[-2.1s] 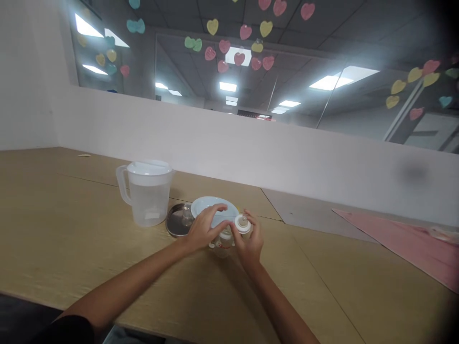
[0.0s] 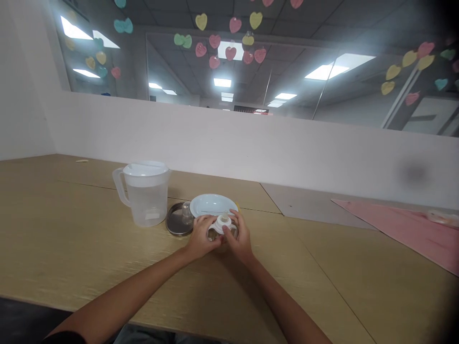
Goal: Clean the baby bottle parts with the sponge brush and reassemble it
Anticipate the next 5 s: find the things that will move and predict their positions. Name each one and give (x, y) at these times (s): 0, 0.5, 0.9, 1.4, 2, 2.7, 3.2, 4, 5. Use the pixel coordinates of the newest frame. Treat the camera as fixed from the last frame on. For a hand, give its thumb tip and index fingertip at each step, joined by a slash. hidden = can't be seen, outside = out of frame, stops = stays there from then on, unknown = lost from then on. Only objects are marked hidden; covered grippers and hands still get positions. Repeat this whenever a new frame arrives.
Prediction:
clear dome bottle cap: (186, 212) (186, 212) (186, 212) (186, 212) (187, 210) (205, 201) (241, 211) hidden hidden
left hand: (221, 236)/(221, 218) (221, 235)/(216, 209) (222, 235)/(217, 210) (221, 236)/(219, 212) (185, 212)/(190, 203) (203, 210)/(202, 201) (222, 233)/(215, 204) (223, 234)/(221, 217) (224, 234)/(223, 218)
right hand: (225, 225)/(230, 211) (223, 225)/(229, 211) (223, 225)/(227, 214) (222, 226)/(229, 213) (219, 226)/(228, 214) (223, 227)/(235, 209) (229, 219)/(235, 202) (220, 224)/(222, 219) (223, 227)/(225, 215)

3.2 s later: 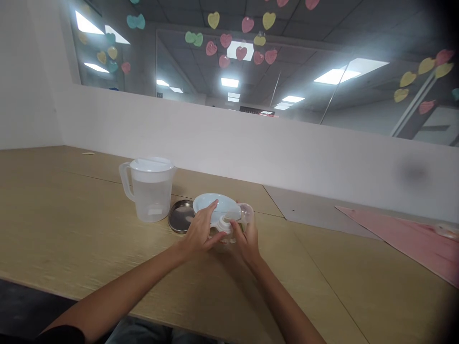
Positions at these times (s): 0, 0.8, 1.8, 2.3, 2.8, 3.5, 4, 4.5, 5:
clear dome bottle cap: (245, 213) hidden hidden (230, 218) (228, 217) (229, 217) (229, 219) (230, 217) (247, 211)
left hand: (225, 234)/(219, 204) (225, 235)/(224, 218) stops
right hand: (233, 220)/(239, 203) (223, 224)/(225, 219) (226, 227)/(228, 216) (222, 220)/(231, 205) (221, 222)/(228, 208) (222, 221)/(229, 208) (222, 221)/(229, 208) (222, 222)/(230, 208) (237, 215)/(248, 201)

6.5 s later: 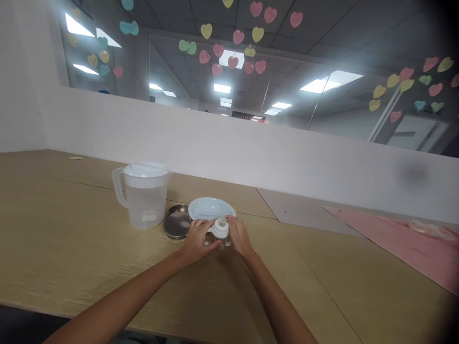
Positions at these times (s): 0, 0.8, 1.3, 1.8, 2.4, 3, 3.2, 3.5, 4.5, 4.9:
white bottle collar ring: (221, 228) (222, 227) (222, 229) (224, 225) (239, 188) (220, 207) (219, 209) (214, 211) (217, 204) (197, 210)
clear silicone nipple: (222, 223) (223, 220) (224, 226) (226, 222) (245, 188) (219, 205) (219, 208) (214, 209) (218, 201) (201, 205)
left hand: (221, 240)/(219, 220) (221, 241)/(215, 214) (221, 241)/(216, 215) (221, 239)/(217, 216) (220, 240)/(217, 218) (211, 228)/(213, 215) (210, 226)/(212, 214) (208, 225)/(211, 215) (205, 223)/(206, 211) (200, 216)/(196, 202)
right hand: (230, 216)/(220, 219) (218, 232)/(216, 214) (228, 218)/(225, 209) (221, 232)/(220, 216) (235, 192)/(239, 180) (214, 210)/(215, 202) (209, 211)/(211, 211) (210, 215)/(211, 208) (210, 205)/(213, 202) (195, 212)/(196, 206)

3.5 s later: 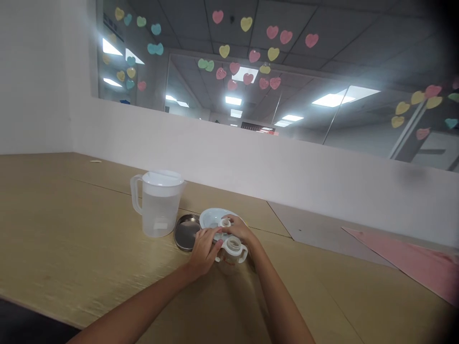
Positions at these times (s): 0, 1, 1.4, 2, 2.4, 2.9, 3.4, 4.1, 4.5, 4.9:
white bottle collar ring: (225, 224) (230, 217) (210, 222) (211, 225) (212, 225) (213, 226) (212, 230) stops
clear silicone nipple: (226, 222) (231, 214) (214, 218) (217, 217) (220, 218) (227, 218) hidden hidden hidden hidden
left hand: (221, 239)/(224, 229) (218, 237)/(218, 224) (213, 229)/(209, 213) (215, 227)/(213, 213) (216, 227)/(213, 213) (215, 227)/(213, 213) (217, 230)/(214, 223) (186, 209)/(183, 200) (135, 196)/(131, 193) (155, 176)/(152, 186)
right hand: (222, 227)/(222, 221) (222, 218)/(226, 214) (208, 224)/(210, 218) (217, 215)/(213, 215) (218, 217)/(216, 215) (223, 211)/(223, 214) (228, 236)/(226, 231) (235, 219)/(233, 220) (260, 232)/(256, 235) (260, 241)/(256, 239)

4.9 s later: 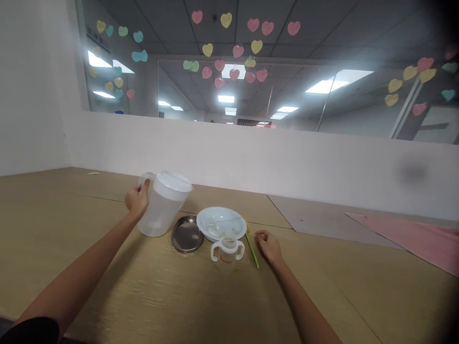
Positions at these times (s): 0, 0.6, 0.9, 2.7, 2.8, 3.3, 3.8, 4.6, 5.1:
translucent lidded water pitcher: (164, 204) (180, 200) (180, 201) (155, 204) stops
yellow sponge brush with green handle: (252, 247) (252, 247) (252, 247) (252, 247) (252, 247) (252, 247) (253, 245) (253, 234) (263, 214)
left hand: (148, 181)/(146, 191) (182, 180)/(175, 183) (182, 180)/(174, 183) (130, 187)/(131, 194) (131, 189)/(133, 196) (132, 190)/(134, 199) (122, 197)/(118, 193) (235, 226)/(235, 224) (228, 213)/(227, 214)
right hand: (260, 236)/(256, 235) (257, 238)/(254, 232) (256, 239)/(253, 236) (255, 240)/(250, 241) (255, 240)/(250, 241) (255, 240)/(251, 242) (249, 234)/(251, 248) (251, 240)/(253, 247) (263, 224)/(261, 221)

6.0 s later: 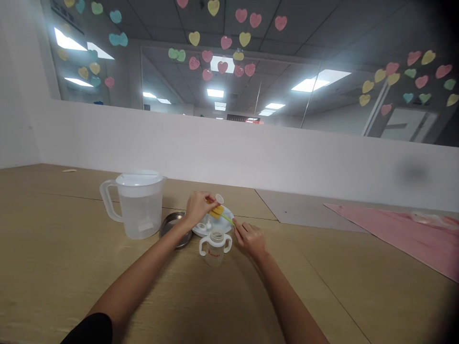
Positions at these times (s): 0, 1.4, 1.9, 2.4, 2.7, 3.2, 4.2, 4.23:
clear silicone nipple: (218, 200) hidden (173, 217) (173, 217) hidden hidden hidden hidden
thin weighted bottle straw: hidden hidden hidden (211, 202) (208, 193) (210, 202) (184, 209) (184, 210)
yellow sponge brush with green handle: (227, 218) (235, 207) (232, 211) (231, 212) (229, 211) (223, 217) (226, 212) (226, 212)
right hand: (236, 227)/(232, 221) (242, 220)/(240, 217) (240, 222)/(238, 221) (239, 222)/(237, 222) (237, 224)/(234, 221) (234, 228)/(232, 224) (237, 224)/(235, 221) (237, 224)/(235, 222)

